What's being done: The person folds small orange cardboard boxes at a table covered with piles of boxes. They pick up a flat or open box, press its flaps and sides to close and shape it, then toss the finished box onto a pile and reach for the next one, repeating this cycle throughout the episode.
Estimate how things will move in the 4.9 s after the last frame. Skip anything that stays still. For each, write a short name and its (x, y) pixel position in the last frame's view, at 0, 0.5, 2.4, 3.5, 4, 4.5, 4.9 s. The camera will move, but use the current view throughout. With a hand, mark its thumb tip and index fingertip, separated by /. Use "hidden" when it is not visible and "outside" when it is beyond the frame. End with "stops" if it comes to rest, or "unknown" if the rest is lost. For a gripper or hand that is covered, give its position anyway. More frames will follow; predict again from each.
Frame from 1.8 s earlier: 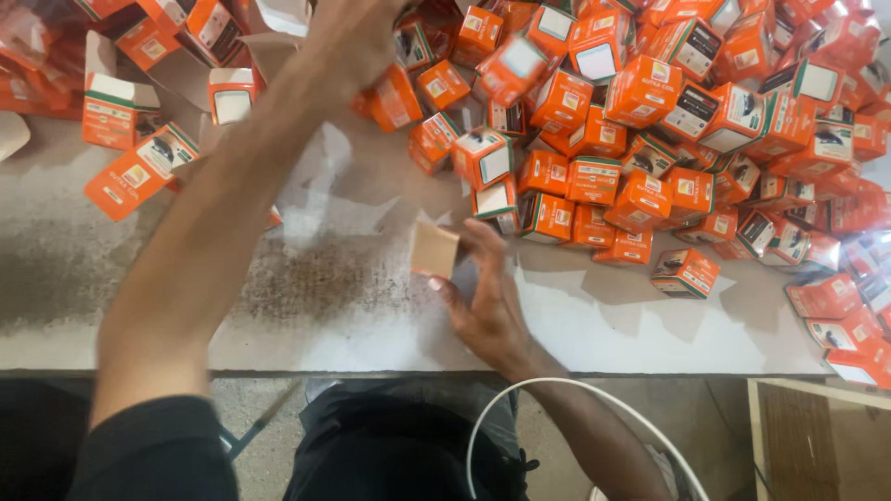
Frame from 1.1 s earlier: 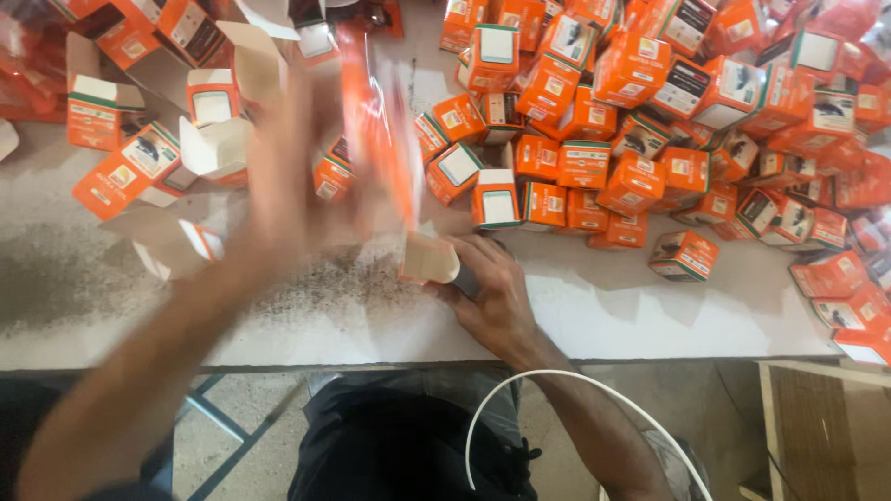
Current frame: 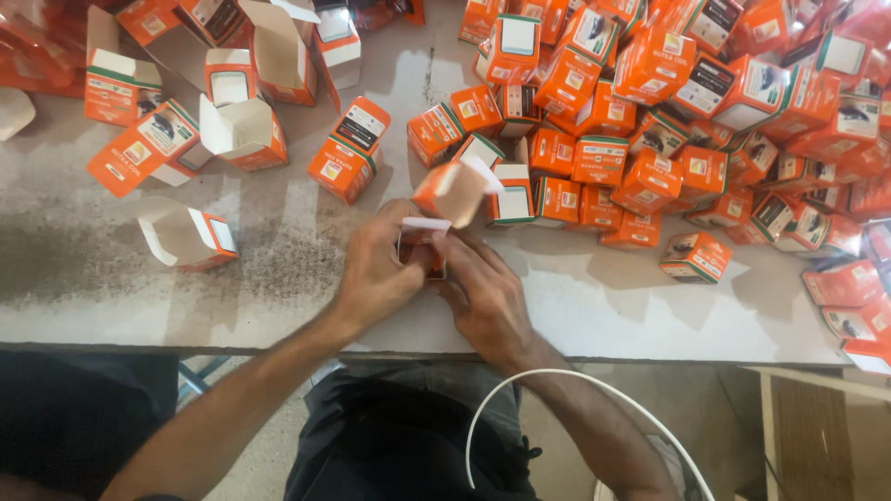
small orange cardboard box: (425, 249) (429, 254) (640, 105) stops
small orange cardboard box: (452, 192) (452, 192) (429, 251) (450, 243) (438, 252) (429, 249) (430, 239)
orange plastic pouch: hidden hidden (320, 32) (445, 270) (430, 256) (428, 250) (426, 242)
left hand: (424, 247)/(430, 226) (426, 246)/(432, 233) (390, 44)/outside (423, 298)/(438, 274) (433, 256)/(423, 212) (430, 249)/(422, 219) (433, 249)/(431, 210)
right hand: (435, 285)/(440, 234) (435, 280)/(439, 250) (423, 288)/(446, 230) (452, 282)/(456, 240) (431, 285)/(445, 232) (425, 282)/(451, 229) (428, 277)/(454, 222)

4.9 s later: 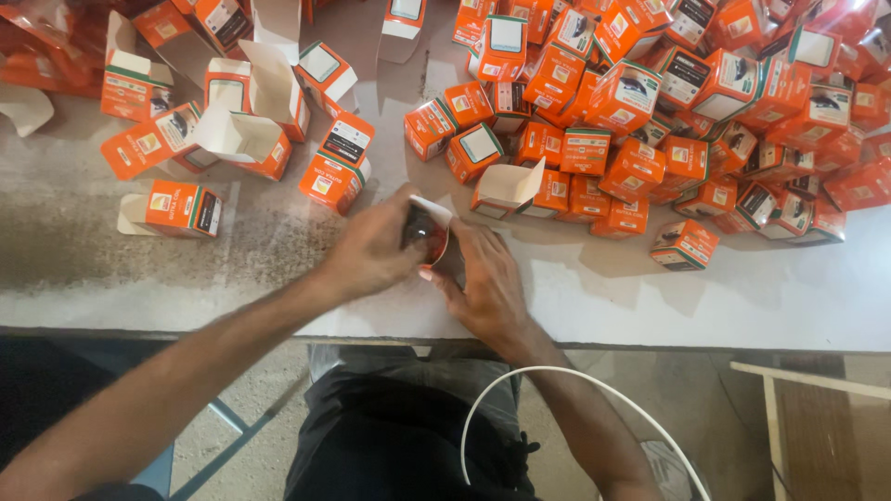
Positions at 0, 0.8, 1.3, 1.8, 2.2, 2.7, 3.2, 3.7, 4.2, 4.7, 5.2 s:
small orange cardboard box: (427, 235) (429, 237) (431, 249) (433, 245) (695, 65) (712, 36) stops
small orange cardboard box: (505, 189) (505, 189) (505, 189) (505, 189) (510, 189) (466, 241) (461, 240) (460, 239) (462, 242) (458, 248) (454, 246)
left hand: (431, 245)/(429, 209) (412, 226)/(414, 223) (425, 278)/(431, 244) (417, 283)/(426, 261) (495, 224)/(494, 190) (423, 48)/(417, 29) unknown
right hand: (426, 273)/(451, 219) (438, 268)/(436, 227) (441, 275)/(459, 239) (436, 281)/(443, 224) (583, 175)/(692, 124) (453, 266)/(481, 205) (448, 270)/(472, 214) (447, 266)/(471, 216) (458, 280)/(467, 237) (446, 286)/(467, 232) (449, 278)/(481, 230)

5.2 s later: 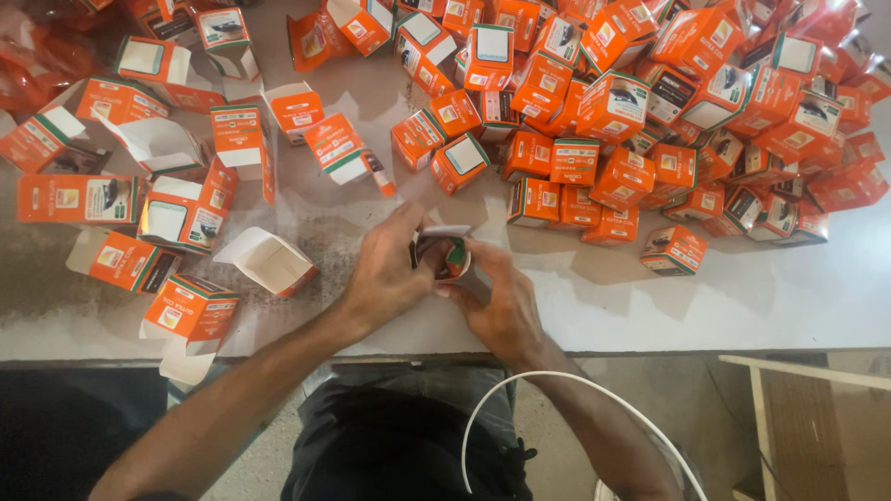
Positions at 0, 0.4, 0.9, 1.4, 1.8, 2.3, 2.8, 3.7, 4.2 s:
small orange cardboard box: (444, 256) (437, 251) (440, 263) (443, 260) (582, 134) (484, 195) stops
small orange cardboard box: (274, 263) (274, 263) (274, 263) (274, 263) (262, 250) (413, 254) (426, 257) (416, 251) (411, 250)
left hand: (440, 246)/(432, 233) (423, 249)/(439, 234) (434, 288)/(443, 252) (425, 289)/(424, 275) (300, 293)/(289, 268) (308, 50)/(311, 30) (298, 39)/(272, 21) (410, 249)/(395, 222) (392, 249)/(409, 241)
right hand: (439, 288)/(470, 238) (446, 279)/(447, 234) (443, 281)/(468, 251) (443, 282)/(463, 233) (474, 216)/(558, 166) (411, 279)/(430, 227) (417, 289)/(435, 242) (413, 288)/(445, 235) (416, 285)/(420, 244)

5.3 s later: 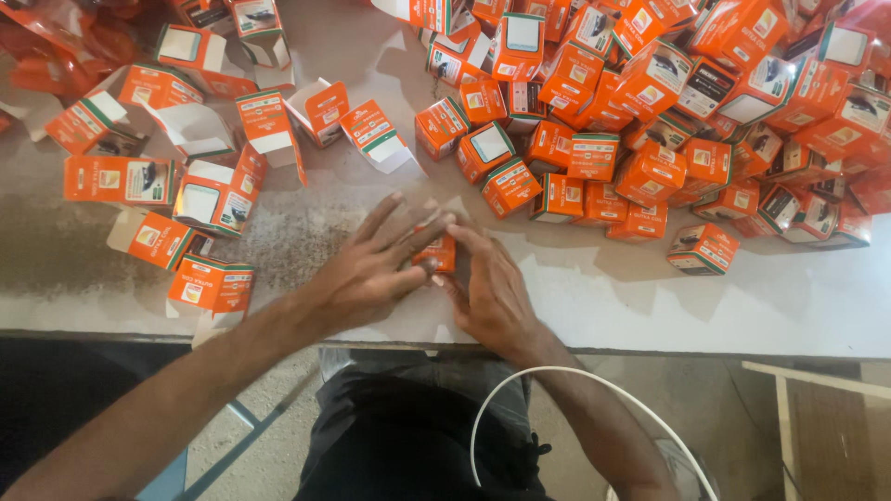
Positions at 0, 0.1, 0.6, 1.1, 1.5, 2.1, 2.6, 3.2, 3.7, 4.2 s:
small orange cardboard box: (320, 111) (320, 111) (440, 183) (428, 249) (428, 258) (445, 243) (435, 251) (433, 252) (427, 245) (425, 254)
orange plastic pouch: hidden hidden hidden hidden (347, 54) (442, 267) (434, 252) (440, 264) hidden hidden
left hand: (422, 281)/(418, 267) (417, 257)/(423, 236) (429, 202)/(421, 157) (358, 39)/(366, 9) (340, 71)/(347, 14) (427, 287)/(432, 251) (440, 278)/(426, 252) (433, 254)/(435, 233) (425, 251)/(431, 232) (416, 261)/(430, 238)
right hand: (438, 280)/(456, 235) (446, 264)/(456, 227) (425, 239)/(466, 171) (412, 286)/(424, 229) (424, 287)/(435, 232) (446, 289)/(447, 240) (442, 285)/(448, 229) (426, 289)/(446, 236) (437, 284)/(433, 239) (435, 282)/(446, 261)

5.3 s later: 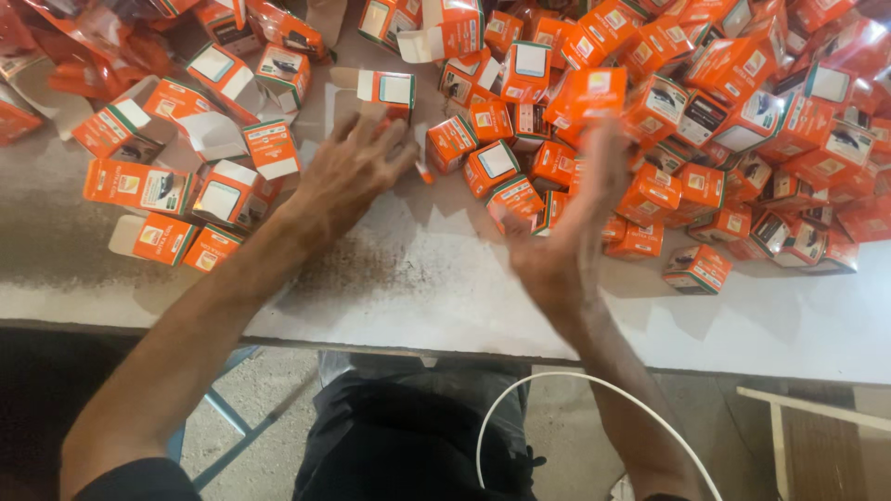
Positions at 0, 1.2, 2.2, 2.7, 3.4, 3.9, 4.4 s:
small orange cardboard box: (397, 150) (454, 262) (443, 261) (452, 260) (444, 245) (443, 246) (445, 268)
left hand: (367, 176)/(414, 136) (428, 293)/(438, 274) (432, 258)/(426, 247) (443, 268)/(447, 246) (439, 251)/(432, 235) (426, 234)/(434, 238) (443, 290)/(453, 254)
right hand: (488, 217)/(586, 150) (443, 288)/(455, 239) (436, 299)/(452, 250) (446, 295)/(461, 244) (449, 289)/(464, 231) (445, 281)/(450, 232) (449, 289)/(472, 254)

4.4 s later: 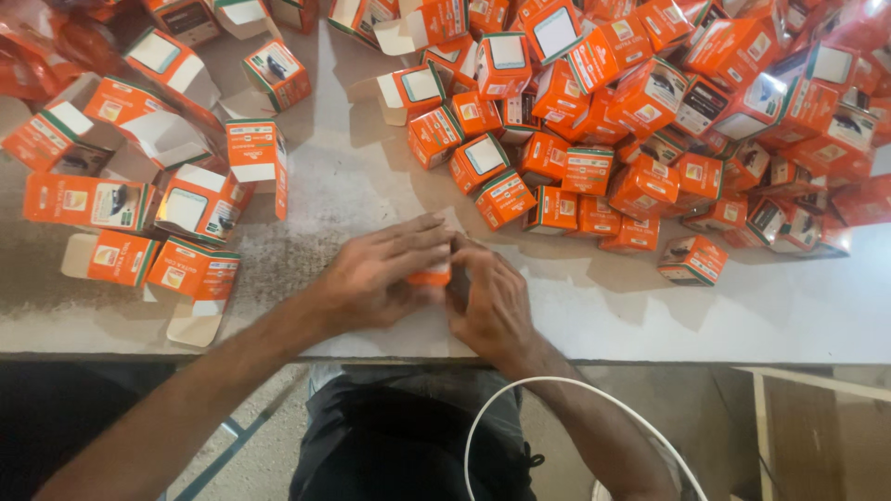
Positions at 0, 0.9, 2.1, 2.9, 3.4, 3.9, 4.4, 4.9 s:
small orange cardboard box: hidden hidden (383, 180) (376, 179) (356, 213) (328, 243) (336, 269) (427, 281)
left hand: (431, 288)/(440, 251) (422, 301)/(423, 288) (353, 281)/(306, 226) unknown
right hand: (438, 285)/(460, 249) (440, 280)/(458, 236) (397, 214)/(408, 160) (383, 210)/(398, 165) (368, 246)/(383, 198) (359, 274)/(358, 221) (364, 293)/(355, 245) (439, 303)/(446, 255)

